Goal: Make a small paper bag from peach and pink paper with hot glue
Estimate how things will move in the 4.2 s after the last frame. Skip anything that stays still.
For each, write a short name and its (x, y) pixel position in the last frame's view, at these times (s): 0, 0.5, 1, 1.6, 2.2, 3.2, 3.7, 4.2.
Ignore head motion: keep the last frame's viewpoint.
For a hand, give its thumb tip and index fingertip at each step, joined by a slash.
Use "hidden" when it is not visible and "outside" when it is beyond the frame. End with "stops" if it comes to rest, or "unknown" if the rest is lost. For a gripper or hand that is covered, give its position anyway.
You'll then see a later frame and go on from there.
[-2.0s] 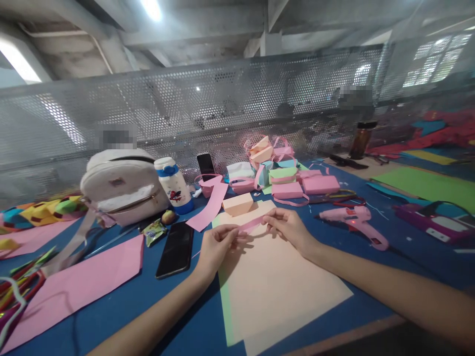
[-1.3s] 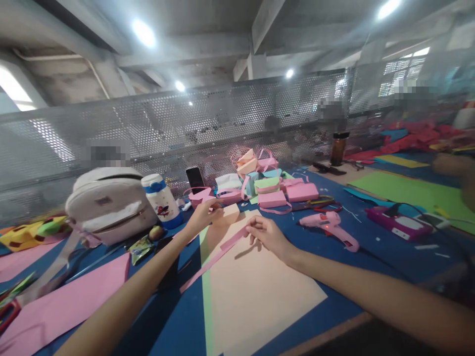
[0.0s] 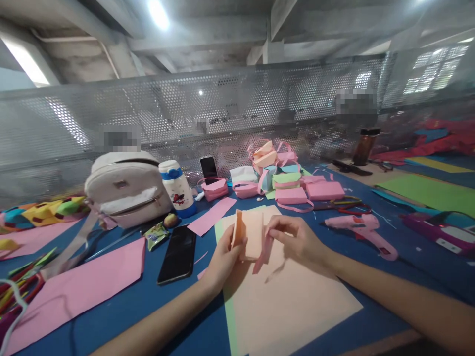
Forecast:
small peach paper bag: (248, 234) (257, 245) (258, 247) (267, 263) (266, 260) (251, 242) (246, 244) (246, 240)
short pink paper strip: (263, 252) (267, 247) (269, 243) (267, 257) (263, 255) (247, 238) (250, 245) (257, 245)
left hand: (249, 237)/(249, 227) (246, 238)/(251, 225) (241, 234)/(234, 217) (243, 245)/(255, 235) (268, 244)/(261, 243) (258, 238)/(260, 233) (261, 245)/(249, 258) (260, 254)/(248, 258)
right hand: (267, 229)/(271, 238) (267, 224)/(270, 228) (266, 226)/(271, 225) (263, 233)/(263, 234) (262, 233)/(260, 233) (260, 240)/(255, 212) (258, 242)/(254, 214) (261, 237)/(258, 221)

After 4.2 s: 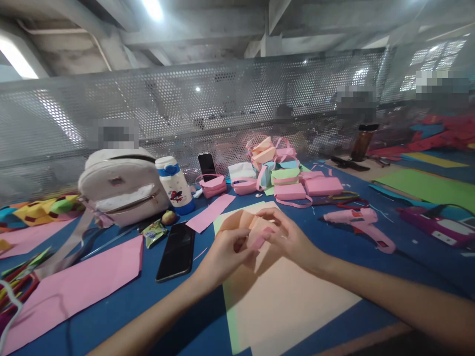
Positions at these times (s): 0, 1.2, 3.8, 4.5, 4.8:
small peach paper bag: (246, 235) (245, 236) (241, 230) stops
short pink paper strip: (258, 240) (250, 244) (262, 256) stops
pink hot glue gun: (358, 220) (358, 220) hidden (279, 234) (278, 232)
left hand: (260, 249)/(249, 253) (240, 256)/(238, 261) (221, 221)/(246, 220) stops

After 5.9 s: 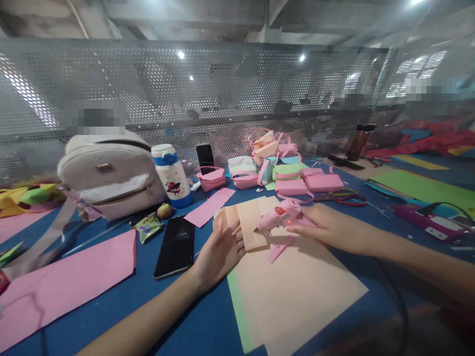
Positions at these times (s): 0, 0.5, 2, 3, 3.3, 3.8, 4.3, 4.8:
pink hot glue gun: (284, 215) (281, 210) (279, 199) (280, 200) (282, 203) (283, 208) (285, 215) (288, 223)
right hand: (285, 226)/(295, 232) (283, 223)/(294, 229) (278, 209)/(301, 223) (280, 211)/(300, 222) (280, 216)/(306, 226) (283, 221)/(295, 227) (286, 227)/(303, 237) (288, 234)/(302, 245)

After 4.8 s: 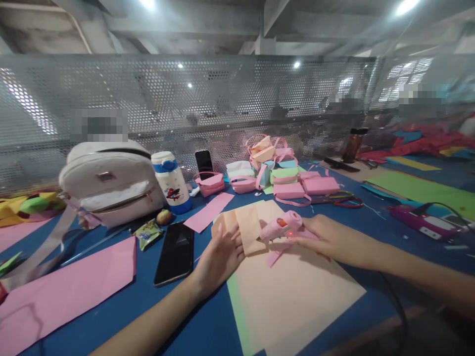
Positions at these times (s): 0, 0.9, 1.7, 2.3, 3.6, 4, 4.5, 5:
pink hot glue gun: (286, 226) (286, 231) (282, 217) (279, 206) (282, 213) (284, 219) (287, 229) (290, 239)
right hand: (285, 237)/(300, 247) (285, 242)/(291, 250) (281, 227)/(289, 231) (278, 217)/(286, 222) (282, 224)/(288, 229) (284, 230)/(295, 238) (285, 242)/(291, 246) (291, 250)/(298, 254)

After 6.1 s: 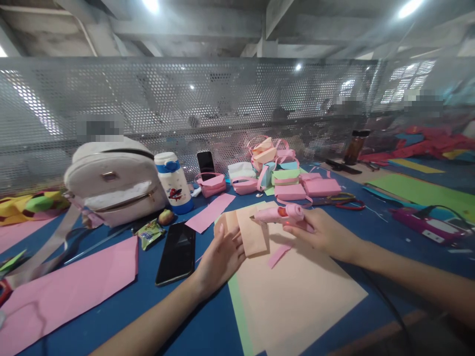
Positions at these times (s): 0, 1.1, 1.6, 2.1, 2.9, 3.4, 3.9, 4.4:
short pink paper strip: (280, 255) (280, 255) (280, 255) (280, 255) (285, 262) (263, 227) (257, 234) (256, 235)
pink hot glue gun: (286, 216) (310, 194) (354, 214) (361, 221) stops
left hand: (229, 222)/(252, 223) (228, 222)/(252, 222) (228, 220)/(252, 219) (230, 221)/(253, 221) (228, 221)/(253, 221) (230, 222)/(254, 221) (243, 230)/(254, 221) (264, 248)/(256, 228)
right hand: (283, 227)/(283, 227) (307, 204)/(322, 218) (351, 221)/(358, 238) (380, 244)/(370, 235) (293, 243)/(291, 247) (262, 218)/(254, 227) (253, 217)/(252, 214) (255, 215)/(253, 216)

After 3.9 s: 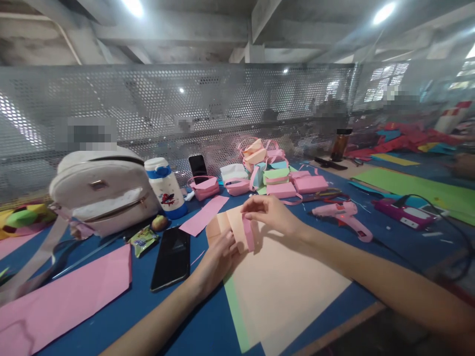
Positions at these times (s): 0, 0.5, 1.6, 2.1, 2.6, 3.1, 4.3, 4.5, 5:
short pink paper strip: (249, 232) (248, 233) (250, 233) (251, 233) (251, 236) (240, 234) stops
left hand: (235, 229)/(246, 220) (256, 245)/(249, 227) (257, 249)/(252, 231) (259, 247)/(253, 229) (245, 235)/(245, 229) (236, 235)/(238, 233) (235, 235)/(236, 233) (235, 235)/(237, 232) (233, 236)/(234, 237)
right hand: (244, 216)/(243, 213) (246, 214)/(244, 216) (246, 211)/(245, 213) (246, 211)/(243, 213) (247, 213)/(237, 213) (250, 218)/(237, 220) (251, 245)/(242, 249) (250, 246)/(242, 249) (253, 222)/(239, 224)

